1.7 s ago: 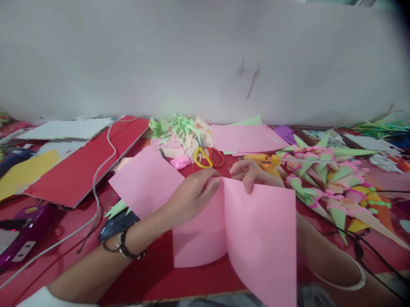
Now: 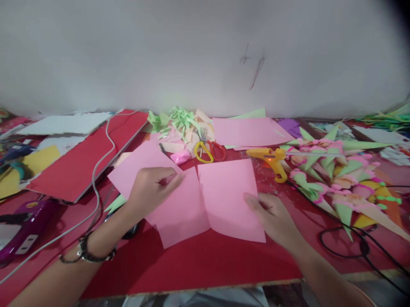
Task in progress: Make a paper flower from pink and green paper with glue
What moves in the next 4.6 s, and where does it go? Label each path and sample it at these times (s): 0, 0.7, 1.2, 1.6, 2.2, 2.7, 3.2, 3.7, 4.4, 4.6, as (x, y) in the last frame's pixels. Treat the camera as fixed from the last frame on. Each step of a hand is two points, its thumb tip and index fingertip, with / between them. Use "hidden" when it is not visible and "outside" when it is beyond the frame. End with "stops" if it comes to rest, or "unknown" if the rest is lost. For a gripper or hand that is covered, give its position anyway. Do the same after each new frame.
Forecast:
pink paper sheet for folding: (231, 198) (243, 197) (266, 189) (240, 211) (239, 209) (230, 202) stops
pink paper half sheet: (182, 209) (177, 201) (163, 190) (167, 195) stops
left hand: (180, 174)/(160, 189) (166, 164)/(151, 182) (150, 158)/(146, 172) (209, 213)/(216, 191) (221, 236)/(224, 199) (229, 230)/(223, 194) (230, 222)/(224, 192) (229, 226)/(223, 191) (230, 230)/(224, 191) (228, 235)/(224, 192)
right hand: (244, 196)/(253, 212) (257, 196)/(265, 216) (272, 196)/(270, 209) (254, 203)/(257, 185) (260, 216)/(253, 218) (231, 197)/(238, 204) (229, 197)/(235, 202) stops

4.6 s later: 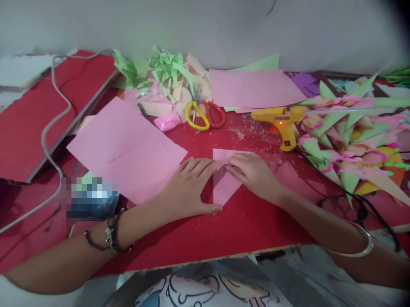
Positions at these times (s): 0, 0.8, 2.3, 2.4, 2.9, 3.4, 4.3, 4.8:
pink paper sheet for folding: (225, 178) (230, 171) (235, 175) (238, 172) (230, 229) (224, 200) (220, 182) (220, 182)
left hand: (224, 210)/(221, 163) (218, 217)/(222, 170) (228, 215)/(229, 179) (230, 205)/(232, 178) (218, 176)/(221, 180) (200, 203)/(207, 201) (208, 198)/(193, 200) (203, 193)/(187, 199)
right hand: (226, 166)/(233, 174) (242, 205)/(221, 211) (249, 178)/(236, 163) (253, 174)/(242, 159) (264, 201)/(251, 180) (244, 195)/(228, 190) (223, 189)/(230, 193) (223, 189)/(228, 191)

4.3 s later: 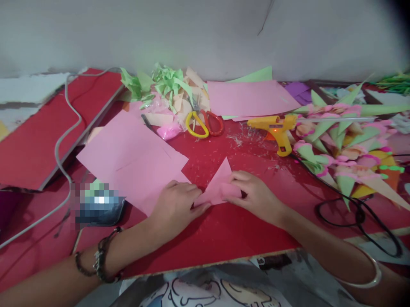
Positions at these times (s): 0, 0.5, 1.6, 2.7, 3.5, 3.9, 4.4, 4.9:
pink paper sheet for folding: (220, 188) (220, 187) (215, 188) (215, 192) (233, 184) (230, 186) (227, 189) (225, 190)
left hand: (209, 203)/(195, 206) (203, 198)/(188, 204) (182, 217)/(200, 207) (181, 216)/(200, 206) (214, 188)/(214, 178) (214, 185)/(213, 169) (212, 184)/(216, 172) (212, 184)/(216, 175)
right hand: (223, 194)/(229, 197) (223, 194)/(228, 196) (230, 199)/(208, 201) (224, 202)/(211, 183) (239, 165)/(231, 173) (231, 170)/(226, 167) (234, 174)/(228, 176) (234, 181)/(228, 174)

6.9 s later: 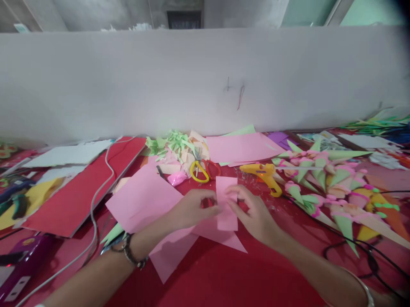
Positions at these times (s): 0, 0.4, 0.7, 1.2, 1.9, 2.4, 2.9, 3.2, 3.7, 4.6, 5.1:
pink paper sheet for folding: (218, 234) (211, 228) (212, 224) (209, 221) (230, 255) (230, 243) (226, 231) (226, 233) (226, 232) (227, 234) (225, 230)
narrow pink paper strip: (227, 203) (197, 159) (179, 138) (174, 142) stops
left hand: (220, 202)/(216, 207) (193, 160)/(188, 170) (173, 146)/(176, 141) (172, 193)/(197, 188) (216, 269)/(219, 259) (213, 258)/(225, 247) (212, 241)/(205, 250) (211, 237)/(204, 248) (210, 234)/(205, 238) (209, 249)/(225, 235) (205, 247)/(224, 231)
right hand: (231, 198)/(226, 194) (225, 233)/(222, 200) (226, 233)/(217, 205) (229, 225)/(217, 213) (249, 248)/(235, 246) (249, 247)/(238, 249) (237, 229)/(251, 242) (239, 228)/(251, 243) (241, 227)/(251, 242) (243, 228)/(250, 240) (229, 250)/(220, 243)

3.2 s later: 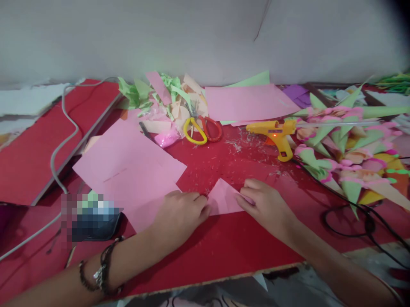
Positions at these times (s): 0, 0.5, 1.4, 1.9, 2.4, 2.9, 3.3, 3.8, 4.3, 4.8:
pink paper sheet for folding: (223, 199) (223, 198) (224, 199) (222, 196) (222, 198) (227, 200) (227, 200) (224, 200) (219, 207) (211, 196)
left hand: (206, 203)/(197, 213) (204, 200)/(199, 203) (203, 214)/(221, 201) (198, 213)/(220, 197) (198, 214)/(220, 196) (199, 214)/(222, 195) (200, 217)/(218, 181) (208, 214)/(220, 192) (193, 205)/(207, 209) (192, 198)/(185, 206)
right hand: (237, 193)/(248, 207) (239, 192)/(248, 207) (240, 193)/(246, 203) (225, 215)/(215, 208) (232, 226)/(219, 216) (274, 225)/(254, 212) (281, 217)/(266, 210) (239, 207)/(235, 196) (253, 200)/(221, 198) (226, 203)/(218, 197)

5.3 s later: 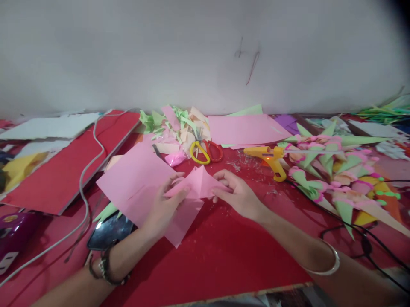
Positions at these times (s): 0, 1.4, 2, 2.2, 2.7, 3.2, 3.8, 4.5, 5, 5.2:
pink paper sheet for folding: (199, 184) (201, 184) (201, 199) (201, 204) (199, 213) (198, 226) (202, 215) (201, 214) (199, 214) (200, 196)
left hand: (189, 185)/(185, 178) (198, 195)/(201, 203) (201, 210)/(204, 209) (208, 217)/(209, 213) (209, 219)/(213, 240) (218, 238)/(203, 263) (215, 220)/(217, 235) (203, 203)/(206, 219) (203, 204)/(202, 212) (206, 206)/(200, 216)
right hand: (211, 190)/(213, 183) (206, 194)/(208, 202) (204, 207)/(204, 207) (203, 212)/(207, 213) (212, 222)/(204, 201) (209, 231)/(210, 218) (204, 216)/(208, 208) (206, 208)/(205, 203) (207, 207)/(206, 204) (213, 196)/(211, 195)

